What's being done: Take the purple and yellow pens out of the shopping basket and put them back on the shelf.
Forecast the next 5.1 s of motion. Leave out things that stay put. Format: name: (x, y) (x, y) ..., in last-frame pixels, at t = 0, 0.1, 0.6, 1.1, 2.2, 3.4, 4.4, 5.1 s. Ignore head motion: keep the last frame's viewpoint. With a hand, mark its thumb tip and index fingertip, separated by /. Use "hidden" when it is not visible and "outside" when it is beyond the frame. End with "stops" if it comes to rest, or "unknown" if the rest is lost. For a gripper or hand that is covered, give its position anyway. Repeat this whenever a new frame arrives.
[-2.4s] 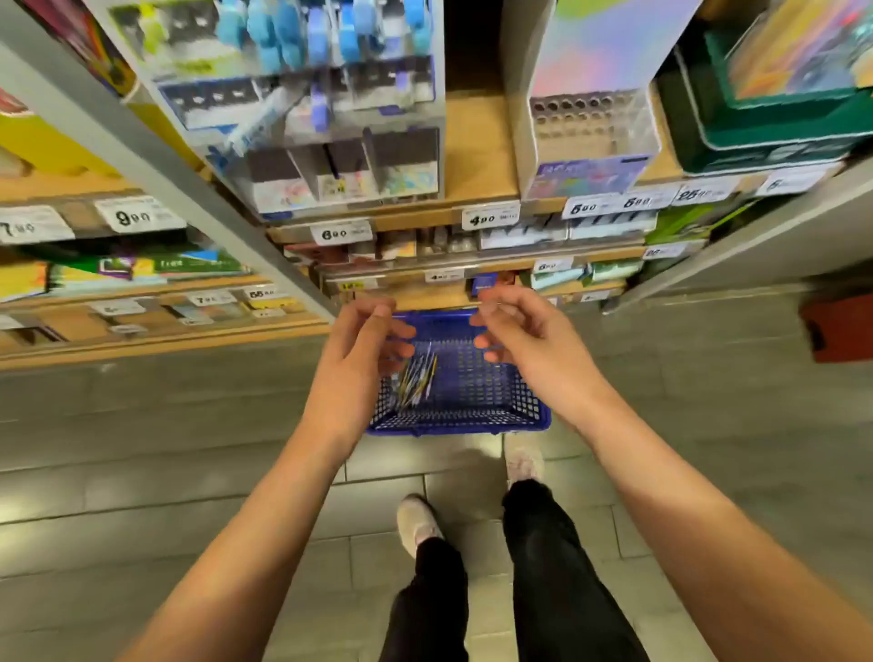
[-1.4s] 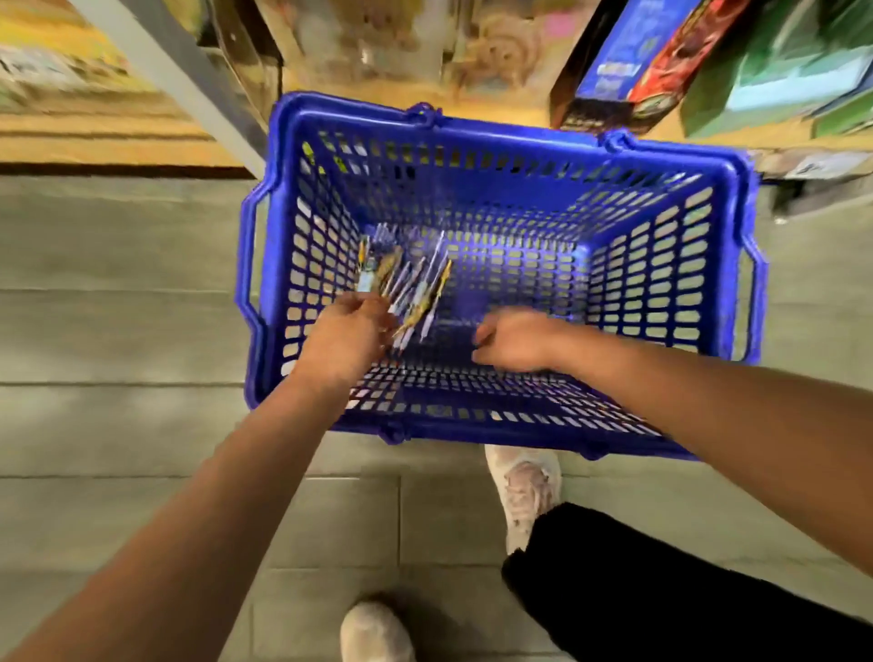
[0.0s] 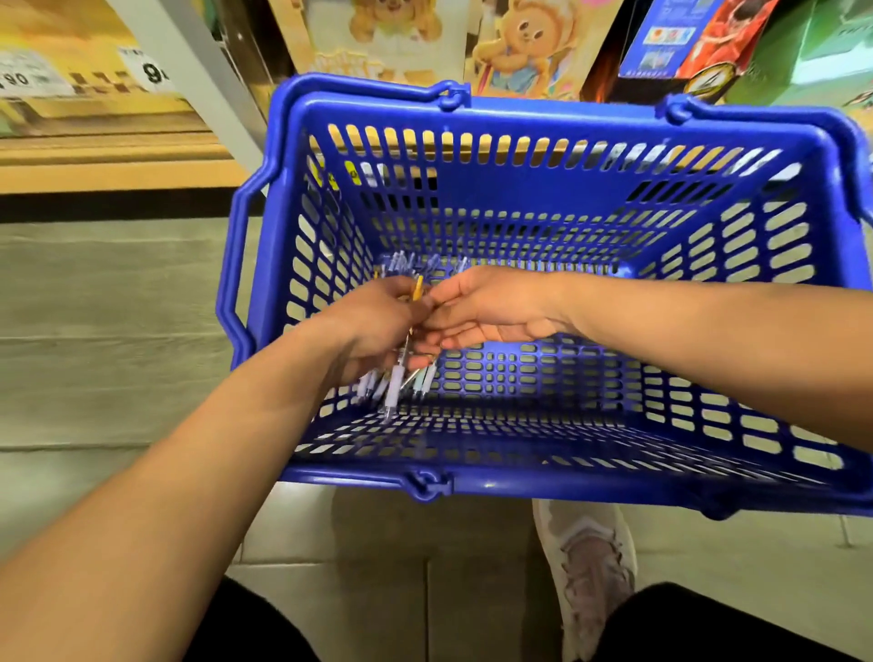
bunch of purple and yellow pens: (404, 348) (386, 350) (356, 320) (360, 320) (366, 329) (378, 322) (407, 328) (396, 320)
left hand: (429, 303)/(440, 305) (411, 307)/(418, 304) (376, 296)/(384, 289) (369, 291)/(386, 292) (378, 300)/(391, 290) (390, 301)/(395, 287) (429, 306)/(437, 312) (424, 296)/(427, 301)
right hand: (428, 326)/(415, 322) (442, 319)/(431, 314) (384, 299)/(405, 313) (446, 332)/(457, 333) (439, 344)/(422, 331) (422, 370)/(414, 368) (531, 391)/(524, 388) (510, 399)/(483, 389)

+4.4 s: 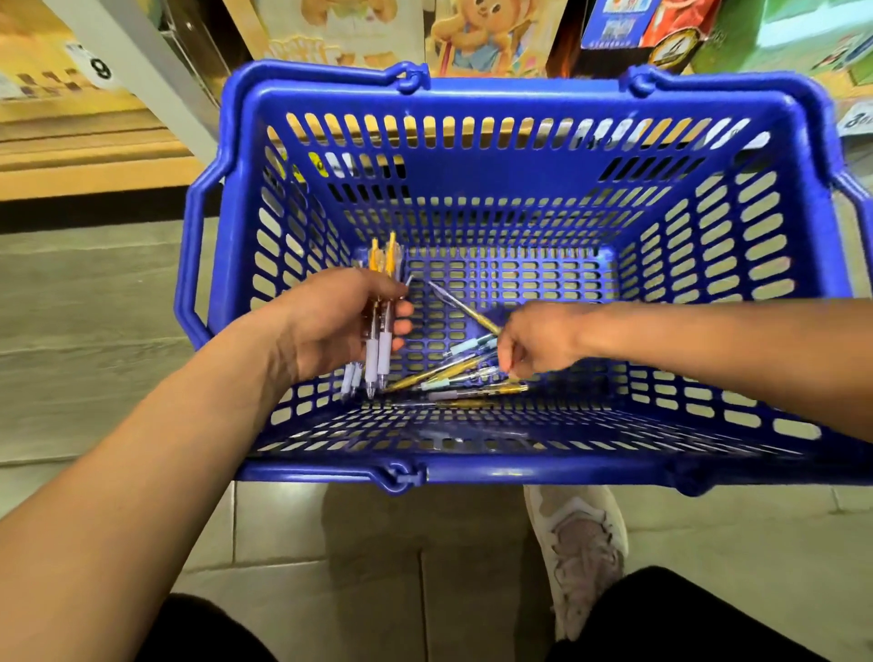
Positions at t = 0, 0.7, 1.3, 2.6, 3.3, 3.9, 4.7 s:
bunch of purple and yellow pens: (381, 317) (370, 310) (375, 328) (354, 314) (374, 323) (372, 325) (354, 283)
yellow pen with purple grip: (471, 393) (471, 393) (401, 333) hidden hidden hidden hidden
clear pen with yellow grip: hidden hidden (427, 402) (420, 391) (407, 325) (420, 285) (420, 277)
left hand: (402, 294)/(410, 299) (397, 284)/(399, 289) (401, 301)/(412, 310) (390, 288)/(387, 292) (398, 287)/(419, 298) (392, 291)/(406, 298) (367, 242)/(385, 246)
right hand: (514, 375)/(508, 373) (495, 385)/(468, 377) (421, 266)/(415, 285) (467, 382)/(464, 382) (410, 247)/(398, 261) (446, 222)/(438, 239) (429, 286)/(412, 294)

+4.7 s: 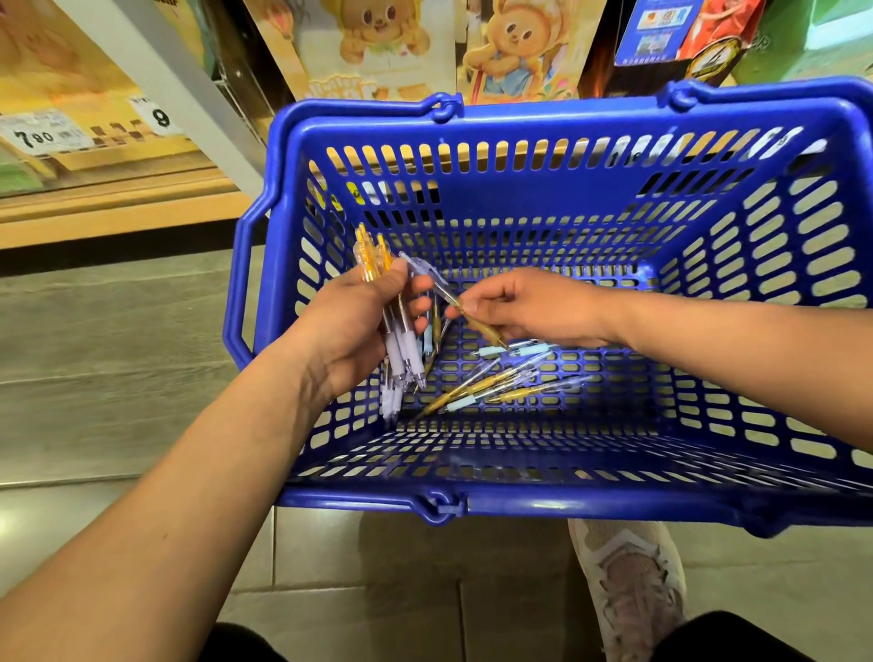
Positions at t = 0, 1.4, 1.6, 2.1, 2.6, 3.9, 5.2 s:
bunch of purple and yellow pens: (390, 308) (389, 326) (390, 325) (395, 335) (413, 337) (404, 336) (403, 329)
clear pen with yellow grip: (539, 389) (539, 389) (521, 379) (481, 321) (474, 304) (633, 375) (633, 375)
clear pen with yellow grip: (505, 317) (505, 317) (505, 317) (505, 317) (505, 317) (505, 317) (522, 281)
left hand: (402, 268)/(420, 271) (412, 282)/(416, 293) (413, 281)/(417, 294) (435, 298)/(430, 310) (465, 308)/(461, 318) (432, 295)/(447, 309) (429, 284)/(442, 299)
right hand: (463, 309)/(446, 317) (563, 390)/(558, 378) (548, 374)/(542, 363) (503, 287)/(494, 282) (472, 270)/(466, 267) (568, 311)/(549, 292) (552, 239)/(537, 251)

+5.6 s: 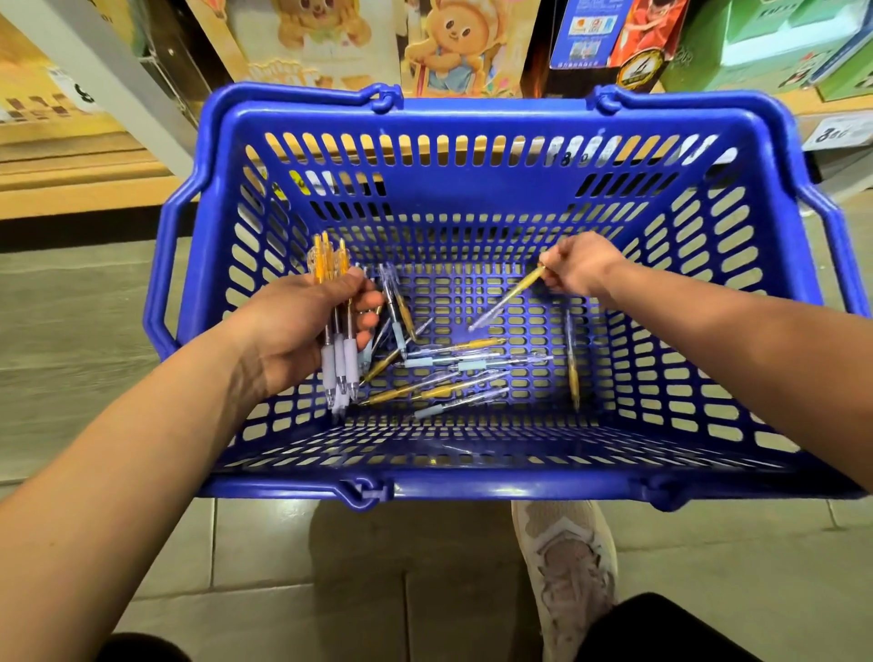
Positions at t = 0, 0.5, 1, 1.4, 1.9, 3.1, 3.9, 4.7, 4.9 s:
bunch of purple and yellow pens: (336, 322) (330, 319) (325, 315) (323, 315) (325, 314) (318, 312) (310, 307) (316, 301) (312, 295)
clear pen with yellow grip: (509, 296) (510, 333) (510, 333) (510, 333) (510, 333) (510, 333) (510, 333) hidden hidden
clear pen with yellow grip: (396, 352) (396, 352) (396, 352) (386, 329) (400, 297) (459, 305) hidden hidden hidden
left hand: (363, 274)/(377, 291) (360, 274)/(368, 289) (353, 269)/(359, 281) (351, 268)/(359, 282) (350, 268)/(359, 279) (332, 271)/(356, 272) (327, 267)/(352, 271) (333, 262)/(355, 266) (327, 255)/(349, 260)
right hand: (550, 260)/(544, 270) (499, 316)/(493, 304) (397, 363)/(378, 356) (401, 332)/(399, 332) (419, 278)/(407, 283) (446, 294)/(448, 297) (389, 363)/(356, 359) (480, 335)/(442, 328) (430, 343)/(400, 335)

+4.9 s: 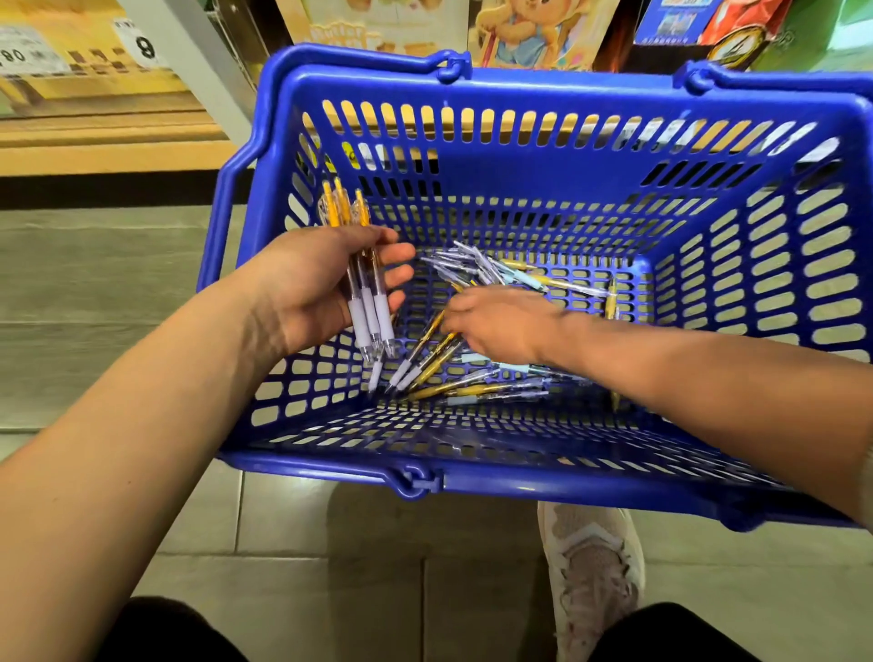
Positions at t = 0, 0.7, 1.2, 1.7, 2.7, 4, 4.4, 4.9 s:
bunch of purple and yellow pens: (360, 273) (363, 282) (365, 294) (350, 272) (361, 260) (384, 278) (368, 280) (360, 278)
yellow pen with purple grip: (416, 351) (433, 302) (397, 283) hidden hidden hidden hidden hidden
yellow pen with purple grip: (427, 362) (427, 362) (427, 362) (427, 362) (427, 362) (427, 362) (427, 362) (442, 298)
left hand: (378, 232)/(401, 239) (379, 243)/(403, 252) (384, 253)/(410, 266) (365, 223)/(387, 235) (381, 223)/(399, 229) (405, 227)/(416, 246) (390, 230)/(402, 252) (381, 228)/(395, 246)
right hand: (467, 331)/(437, 321) (431, 294)/(435, 288) (401, 245)/(392, 238) (416, 303)/(406, 292) (436, 284)/(441, 252) (439, 321)/(429, 313) (478, 338)/(440, 326) (467, 327)/(455, 316)

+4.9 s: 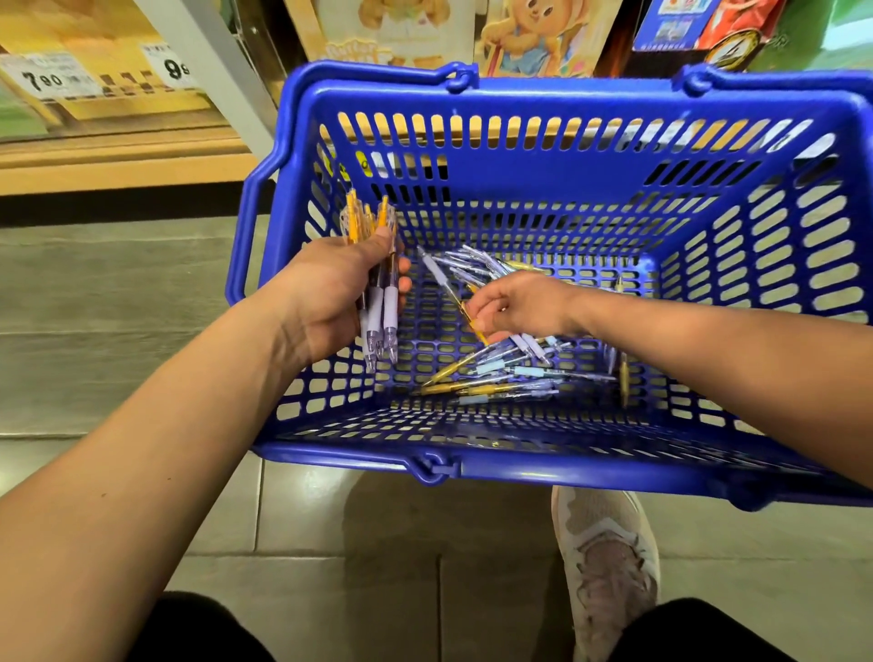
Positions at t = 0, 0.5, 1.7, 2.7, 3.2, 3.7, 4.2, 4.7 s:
bunch of purple and yellow pens: (374, 280) (377, 280) (392, 290) (387, 293) (390, 291) (391, 285) (402, 281) (403, 288)
yellow pen with purple grip: (453, 296) (460, 248) hidden hidden hidden hidden hidden hidden
clear pen with light blue grip: (524, 297) (524, 297) (524, 297) (483, 297) (477, 296) (477, 296) hidden hidden
yellow pen with purple grip: (516, 340) (516, 340) (516, 340) (516, 340) (516, 340) (497, 334) (485, 238) (444, 257)
left hand: (394, 232)/(407, 249) (396, 230)/(413, 244) (417, 250)/(428, 263) (413, 255)/(420, 267) (415, 256)/(420, 267) (417, 255)/(424, 254) (431, 260)/(439, 262) (415, 245)/(439, 262)
right hand: (476, 327)/(465, 316) (489, 255)/(480, 251) (444, 244)/(439, 243) (511, 327)/(508, 307) (527, 329)/(525, 302) (498, 335)/(515, 333) (468, 268)/(451, 273) (418, 272)/(428, 263)

